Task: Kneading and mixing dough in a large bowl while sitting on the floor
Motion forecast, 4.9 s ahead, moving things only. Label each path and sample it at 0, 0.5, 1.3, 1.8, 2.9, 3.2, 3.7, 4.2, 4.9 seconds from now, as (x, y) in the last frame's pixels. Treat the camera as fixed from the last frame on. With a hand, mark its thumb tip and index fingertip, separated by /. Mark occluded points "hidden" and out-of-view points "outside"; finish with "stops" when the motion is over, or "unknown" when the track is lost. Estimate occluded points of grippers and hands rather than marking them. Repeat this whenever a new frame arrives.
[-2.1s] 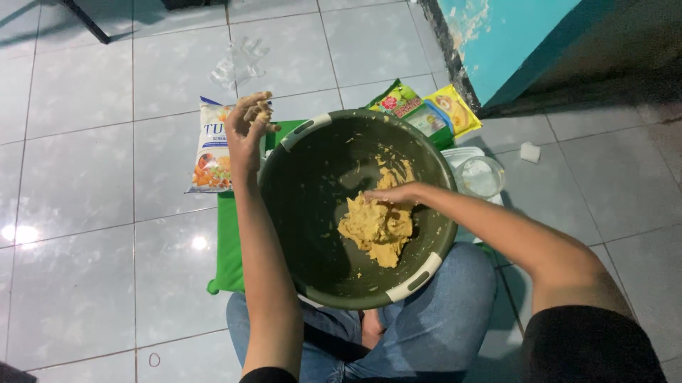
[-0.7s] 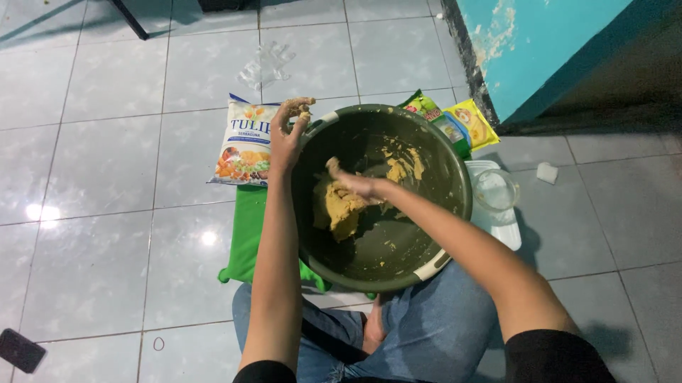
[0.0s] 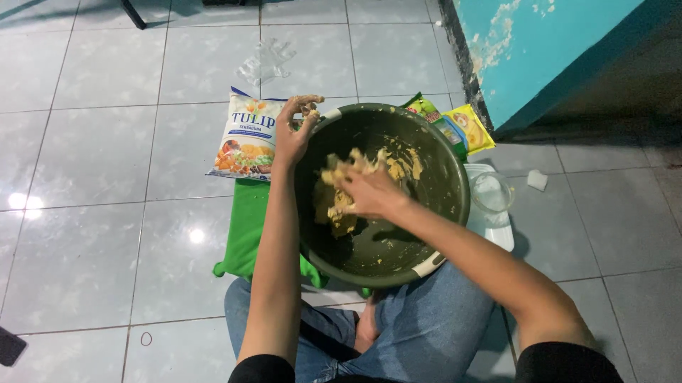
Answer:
right hand: (338, 206)/(328, 179) (339, 213)/(348, 205) (351, 233)/(336, 204) (343, 166)/(345, 183) (342, 189)/(350, 193) (365, 183)/(378, 177) (375, 199)/(386, 190) (387, 203)/(394, 188) (395, 191)/(402, 189)

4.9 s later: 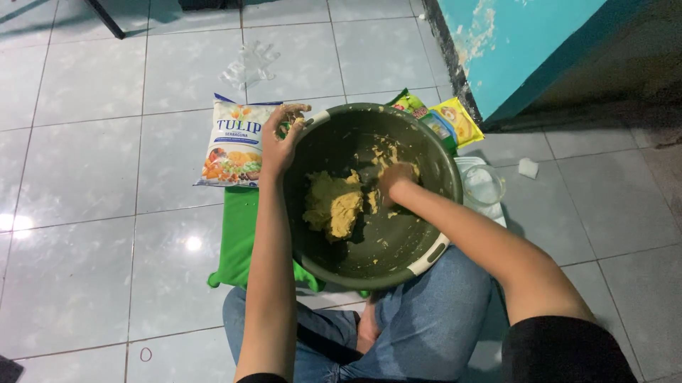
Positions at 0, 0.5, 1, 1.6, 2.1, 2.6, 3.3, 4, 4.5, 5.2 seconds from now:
right hand: (386, 190)/(393, 187) (364, 180)/(371, 167) (376, 186)/(379, 173) (371, 212)/(371, 215) (343, 181)/(339, 177) (353, 182)/(350, 184) (330, 209)/(339, 204) (337, 174)/(340, 177) (322, 232)/(327, 205) (321, 200)/(329, 199)

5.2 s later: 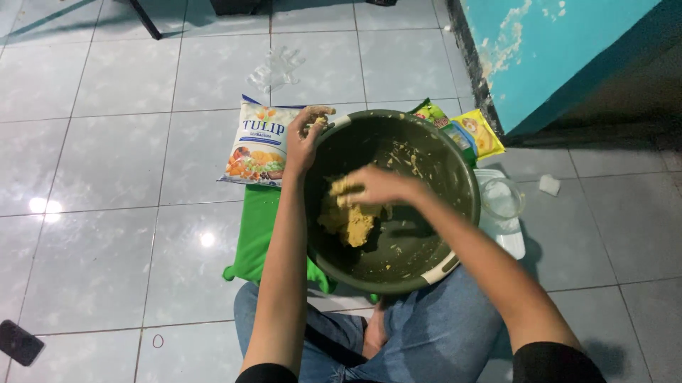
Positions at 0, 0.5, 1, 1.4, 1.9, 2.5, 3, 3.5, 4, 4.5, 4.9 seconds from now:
right hand: (341, 200)/(347, 200) (360, 154)/(360, 183) (346, 237)/(344, 211) (361, 159)/(348, 173) (367, 169)/(371, 153) (363, 175)/(348, 204) (345, 202)/(354, 157) (357, 199)/(349, 186) (353, 197)/(358, 194) (392, 207)/(404, 208) (388, 229)/(397, 221)

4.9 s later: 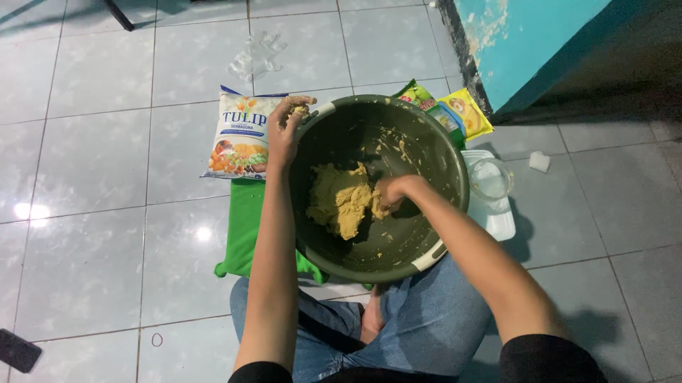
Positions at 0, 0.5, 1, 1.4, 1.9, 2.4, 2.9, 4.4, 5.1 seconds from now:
left hand: (302, 110)/(312, 100) (302, 110)/(313, 100) (302, 110)/(311, 99) (303, 109)/(312, 99) (301, 111)/(310, 101) (310, 108)/(315, 102) (314, 112)/(317, 103) (318, 113)/(320, 106) (313, 114)/(316, 106)
right hand: (379, 217)/(388, 208) (335, 174)/(352, 184) (348, 147)/(328, 151) (350, 180)/(348, 178) (340, 206)/(331, 193) (323, 202)/(329, 186) (326, 193)/(331, 186) (329, 195)/(339, 195) (325, 188)/(339, 193)

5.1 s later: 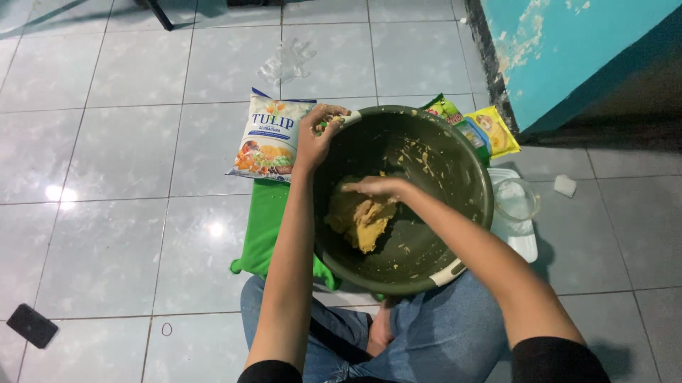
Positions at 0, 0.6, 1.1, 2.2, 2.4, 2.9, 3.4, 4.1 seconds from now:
right hand: (346, 193)/(358, 199) (337, 197)/(336, 171) (359, 183)/(350, 186) (366, 180)/(365, 178) (376, 175)/(387, 179) (359, 186)/(376, 190) (347, 204)/(347, 185) (357, 241)/(353, 206)

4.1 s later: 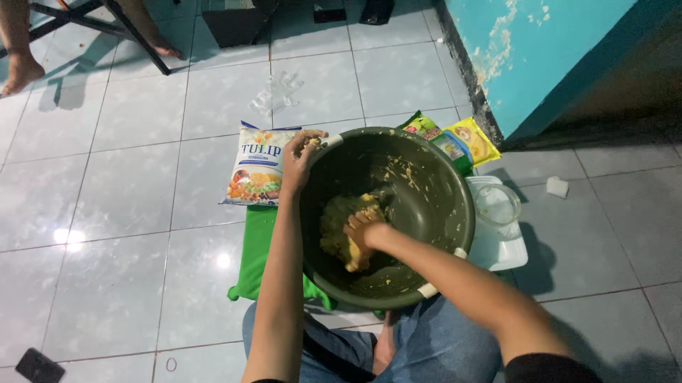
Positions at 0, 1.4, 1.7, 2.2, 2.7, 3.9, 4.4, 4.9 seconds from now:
left hand: (316, 140)/(323, 134) (361, 209)/(355, 192) (354, 202)/(346, 193) (357, 197)/(351, 190) (360, 187)/(354, 184) (337, 169)/(337, 163) (350, 186)/(356, 188) (358, 201)/(360, 199)
right hand: (352, 256)/(345, 223) (451, 157)/(389, 127) (439, 158)/(400, 124) (413, 193)/(403, 136) (372, 156)/(359, 140) (409, 198)/(423, 146) (436, 163)/(413, 129) (429, 150)/(399, 127)

